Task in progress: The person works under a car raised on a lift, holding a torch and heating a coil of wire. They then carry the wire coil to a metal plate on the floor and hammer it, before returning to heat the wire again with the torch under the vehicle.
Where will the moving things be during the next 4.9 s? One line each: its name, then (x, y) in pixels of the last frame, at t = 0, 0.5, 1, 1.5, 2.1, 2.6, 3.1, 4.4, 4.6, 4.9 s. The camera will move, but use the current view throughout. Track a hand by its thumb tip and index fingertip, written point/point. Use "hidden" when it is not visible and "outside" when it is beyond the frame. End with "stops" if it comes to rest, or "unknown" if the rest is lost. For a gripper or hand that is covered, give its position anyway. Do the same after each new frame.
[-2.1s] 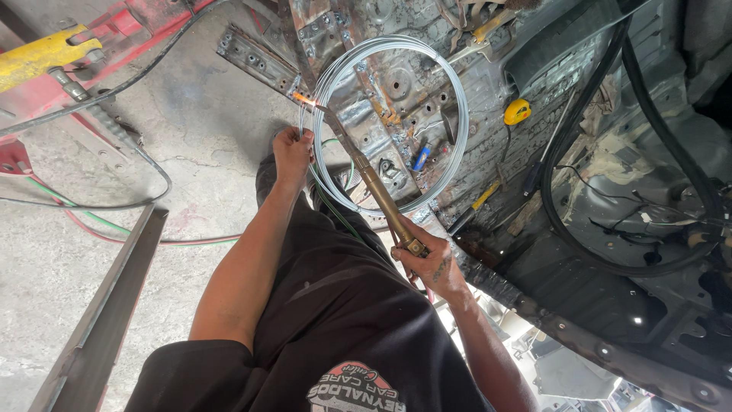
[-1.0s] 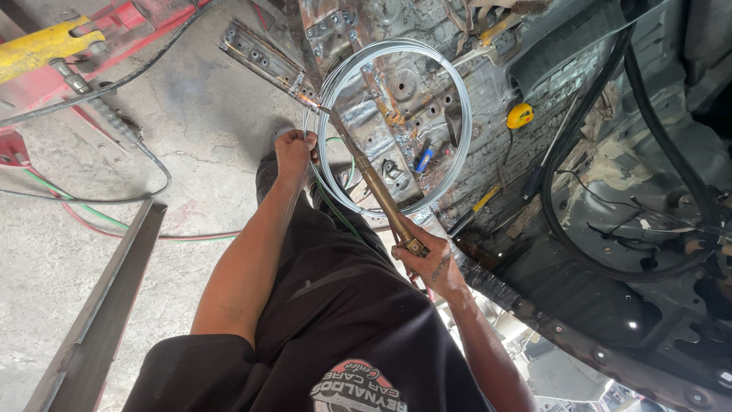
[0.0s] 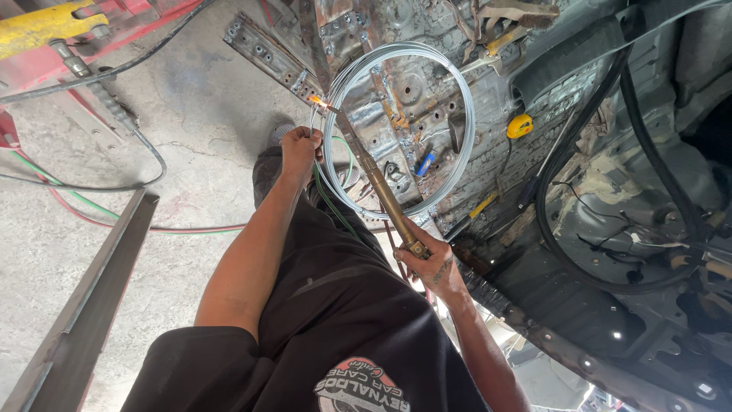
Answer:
brass gas torch: (379, 187) (382, 186) (399, 180) (406, 194) (407, 207) (406, 200) (389, 196) (381, 195) stops
left hand: (324, 122)/(325, 129) (320, 129)/(322, 132) (323, 129)/(310, 123) (331, 150)/(318, 148) (318, 143)/(308, 145) (319, 140)/(311, 138) (325, 137)/(322, 138) (331, 144)/(328, 144) stops
right hand: (397, 254)/(404, 217) (401, 259)/(407, 223) (421, 270)/(428, 228) (424, 285)/(435, 246) (424, 290)/(433, 254) (429, 277)/(433, 241) (413, 257)/(409, 220) (401, 251)/(395, 216) stops

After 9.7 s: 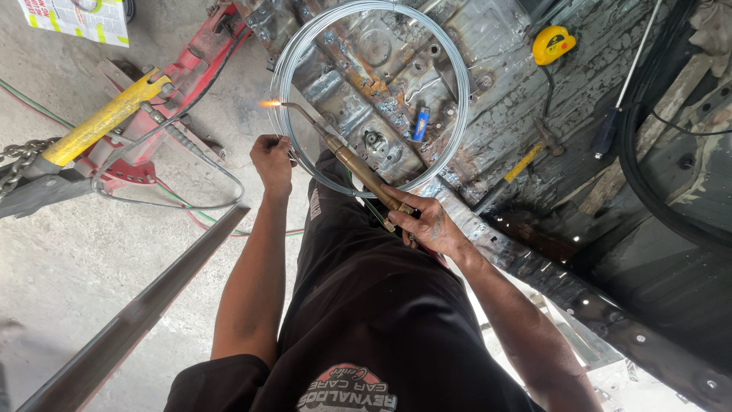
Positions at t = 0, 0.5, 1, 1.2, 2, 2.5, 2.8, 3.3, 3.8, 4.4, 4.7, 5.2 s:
right hand: (388, 215)/(383, 187) (389, 216)/(383, 188) (389, 217)/(383, 188) (388, 216)/(382, 188) (389, 217)/(385, 189) (392, 217)/(387, 187) (391, 217)/(385, 187) (390, 221)/(386, 187) (391, 224)/(388, 186) (391, 225)/(388, 186) (391, 225)/(388, 186) (402, 227)/(398, 189)

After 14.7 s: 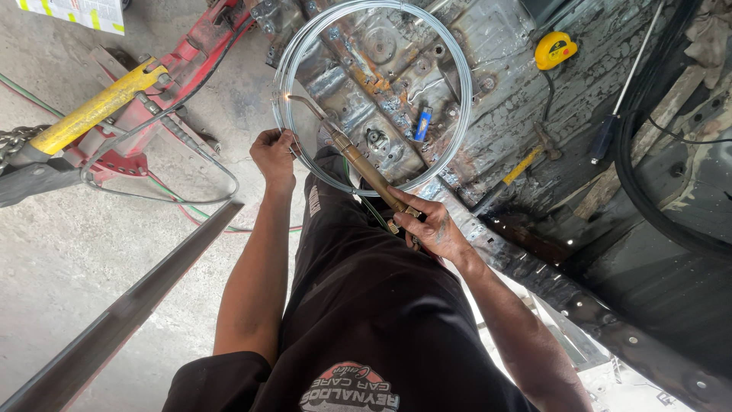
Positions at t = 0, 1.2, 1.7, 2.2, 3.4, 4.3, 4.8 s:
left hand: (291, 115)/(288, 119) (294, 122)/(290, 130) (295, 118)/(291, 124) (295, 116)/(293, 122) (301, 130)/(292, 134) (299, 128)/(292, 130) (300, 127)/(298, 133)

